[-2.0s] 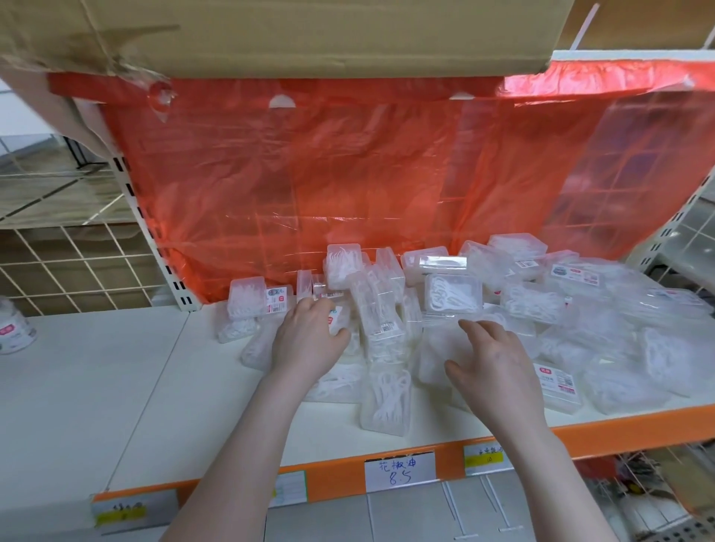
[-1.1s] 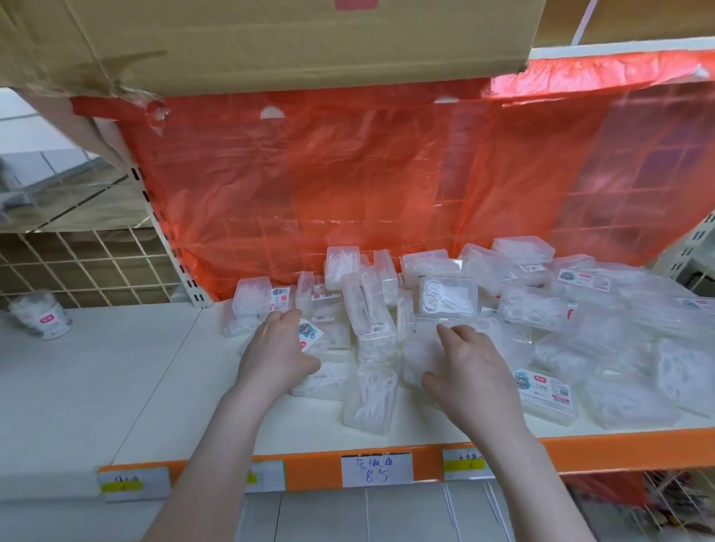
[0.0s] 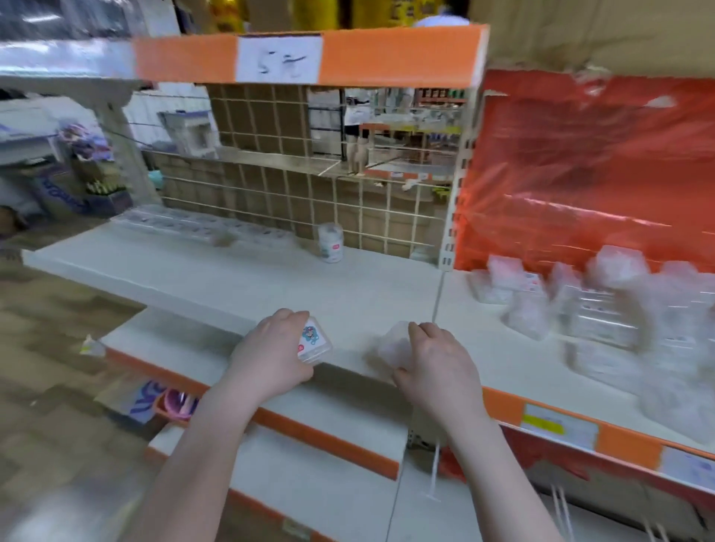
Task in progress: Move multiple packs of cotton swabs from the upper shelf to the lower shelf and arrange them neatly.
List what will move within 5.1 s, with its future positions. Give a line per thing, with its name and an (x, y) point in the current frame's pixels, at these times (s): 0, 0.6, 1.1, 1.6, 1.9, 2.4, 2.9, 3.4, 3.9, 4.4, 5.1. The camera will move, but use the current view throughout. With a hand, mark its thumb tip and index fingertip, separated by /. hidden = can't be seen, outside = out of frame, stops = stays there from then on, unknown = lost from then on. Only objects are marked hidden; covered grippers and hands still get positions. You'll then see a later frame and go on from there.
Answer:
clear plastic swab box with label: (309, 340) (190, 300) (172, 256) (161, 252) stops
clear plastic swab box with label: (395, 348) (267, 296) (230, 257) (205, 256) (211, 254) (209, 246) (222, 243) (235, 256) (228, 242) stops
left hand: (310, 357)/(311, 313) (188, 312)/(190, 273) (167, 265)/(175, 237) (150, 258)/(172, 237) (146, 259)/(170, 244) (155, 257)/(171, 243) (159, 256)/(174, 238) (161, 258)/(177, 237) (157, 259)/(170, 240) stops
right hand: (395, 355)/(404, 329) (267, 299)/(275, 280) (228, 260)/(236, 245) (202, 258)/(217, 245) (198, 256)/(221, 243) (197, 247)/(219, 228) (214, 249)/(236, 221) (231, 264)/(251, 240) (226, 245)/(235, 232) (228, 242)/(234, 230) (232, 251)/(242, 243)

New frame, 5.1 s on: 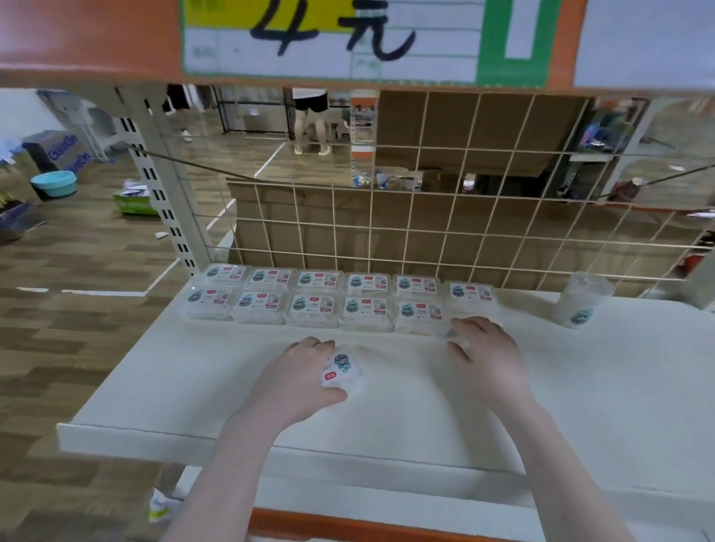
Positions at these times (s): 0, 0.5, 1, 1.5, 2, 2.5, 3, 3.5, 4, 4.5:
clear plastic swab box with label: (340, 370) (379, 371) (470, 368) (501, 376) (497, 379) (496, 349) (480, 323) stops
left hand: (346, 383)/(335, 343) (390, 388)/(372, 351) (494, 375)/(464, 367) (544, 382)/(502, 336) (512, 393)/(515, 344) (528, 359)/(497, 325) (511, 333)/(478, 312) (506, 326)/(474, 309) (510, 351)/(480, 329) (526, 372)/(494, 338)
right hand: (454, 342)/(451, 322) (526, 370)/(529, 351) (594, 367)/(589, 356) (594, 373)/(594, 359) (596, 369)/(593, 359) (600, 367)/(595, 360) (596, 367)/(593, 360) (606, 369)/(597, 366) (603, 372)/(596, 365) (686, 459)/(696, 437)

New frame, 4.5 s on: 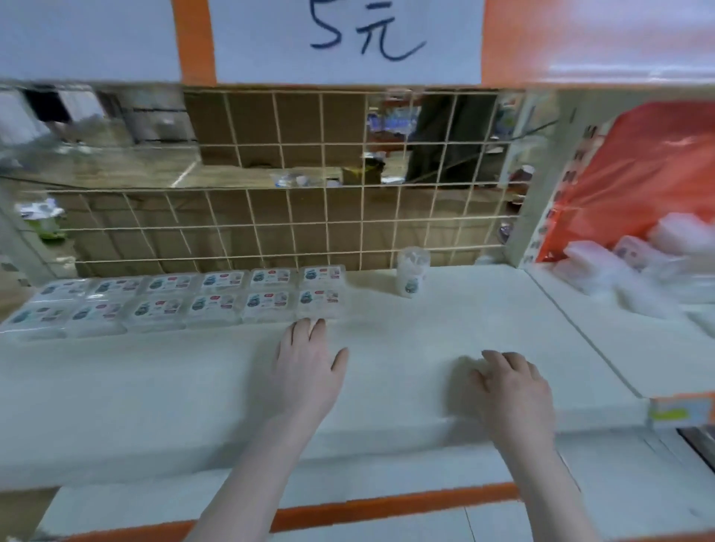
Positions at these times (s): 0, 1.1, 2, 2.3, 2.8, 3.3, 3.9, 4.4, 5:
clear plastic swab box with label: hidden (651, 298) (651, 298) (651, 298) (651, 298) (658, 295) (662, 308) (663, 312) (684, 358)
left hand: (344, 340)/(322, 314) outside/(693, 331) (674, 301)/(633, 276) (675, 305)/(632, 282) (675, 299)/(632, 280) (690, 297)/(656, 278) (699, 315)/(651, 287) (684, 327)/(656, 309) outside/(688, 335)
right hand: (479, 391)/(485, 371) outside outside outside/(710, 292) outside outside outside outside outside

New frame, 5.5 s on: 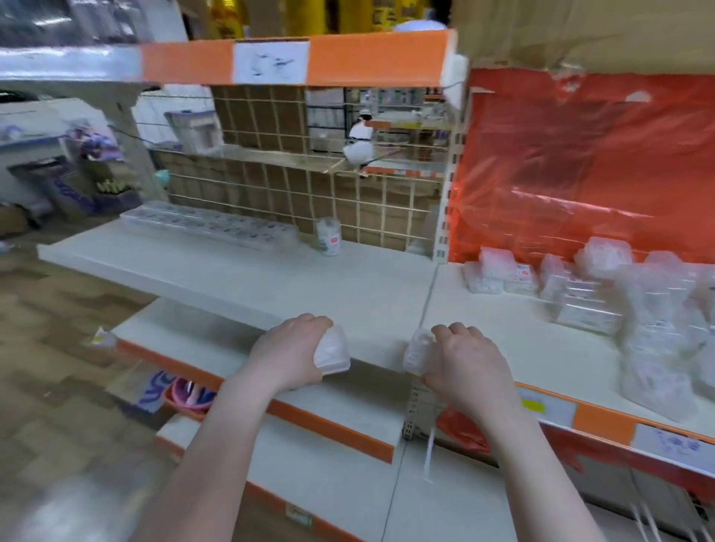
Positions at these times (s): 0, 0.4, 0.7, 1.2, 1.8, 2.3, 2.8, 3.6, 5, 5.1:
clear plastic swab box with label: (421, 352) (234, 347) (173, 324) (124, 253) (128, 230) (114, 228) (111, 227) (95, 216) (95, 228) (91, 226)
clear plastic swab box with label: (331, 350) (147, 353) (91, 343) (58, 271) (83, 234) (84, 229) (78, 229) (82, 227) (76, 229) (76, 229)
left hand: (318, 365)/(330, 324) (118, 372)/(149, 331) (61, 359)/(88, 316) (32, 276)/(58, 251) (63, 238)/(87, 218) (65, 231)/(86, 219) (60, 232)/(86, 215) (64, 232)/(89, 213) (59, 234)/(83, 216) (59, 234)/(83, 214)
right hand: (430, 357)/(432, 333) (242, 349)/(251, 322) (183, 326)/(191, 306) (131, 254)/(137, 243) (126, 235)/(139, 225) (110, 234)/(129, 221) (104, 234)/(123, 217) (102, 225)/(109, 202) (87, 237)/(111, 226) (78, 235)/(110, 234)

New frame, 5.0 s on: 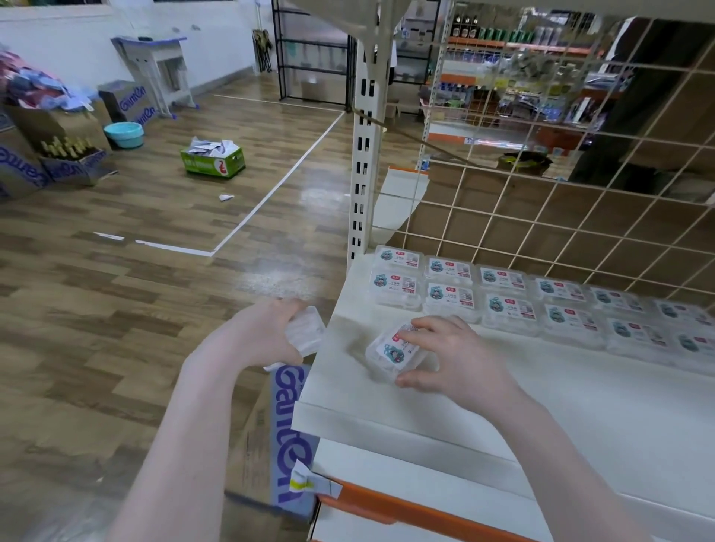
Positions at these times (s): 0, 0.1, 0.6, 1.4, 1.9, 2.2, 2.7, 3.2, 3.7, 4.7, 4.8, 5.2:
clear plastic swab box with label: (398, 350) (395, 349) (396, 326) (392, 317) (398, 319) stops
clear plastic swab box with label: (305, 332) (304, 330) (304, 326) (311, 323) (321, 332) (393, 363) (527, 405) (529, 399) (531, 386) (528, 389) (535, 391) (526, 383)
left hand: (299, 356)/(307, 300) (298, 357)/(306, 296) (297, 350)/(305, 291) (308, 346)/(323, 297) (325, 357)/(330, 303) (383, 382)/(383, 311) (496, 419)/(489, 351) (502, 417)/(492, 348) (505, 349)/(502, 334) (531, 397)/(495, 340) (543, 409)/(483, 335) (504, 394)/(470, 365)
right hand: (390, 374)/(395, 329) (388, 378)/(401, 348) (397, 359)/(409, 334) (404, 348)/(408, 322) (444, 368)/(455, 339) (523, 388)/(530, 364) (593, 396)/(588, 374) (583, 409)/(589, 389) (579, 405)/(587, 384) stops

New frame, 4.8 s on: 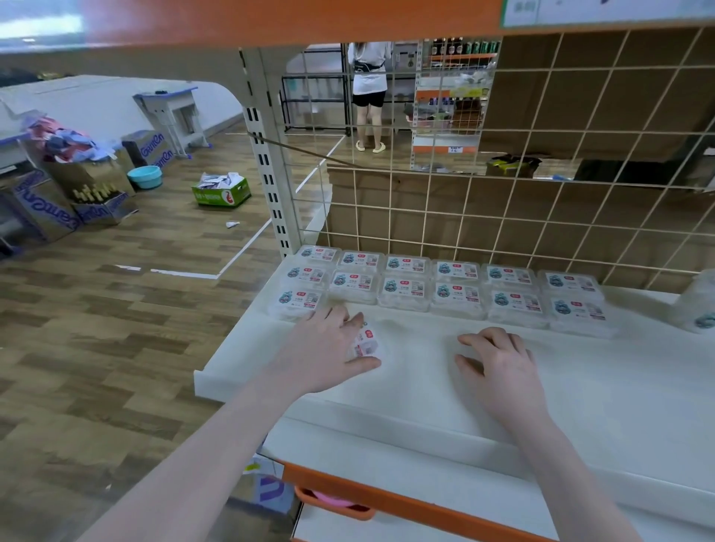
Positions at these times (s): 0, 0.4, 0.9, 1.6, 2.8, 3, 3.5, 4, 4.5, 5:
clear plastic swab box with label: (361, 342) (367, 340) (361, 314) (358, 310) (339, 316) hidden hidden hidden hidden hidden
left hand: (378, 360)/(365, 311) (366, 355)/(354, 337) (355, 339)/(347, 314) (361, 329)/(339, 319) (530, 401)/(519, 355) (672, 462)/(645, 399) outside outside outside outside
right hand: (462, 363)/(464, 344) (463, 367)/(463, 346) (462, 367)/(464, 346) (458, 377)/(464, 358) outside outside unknown

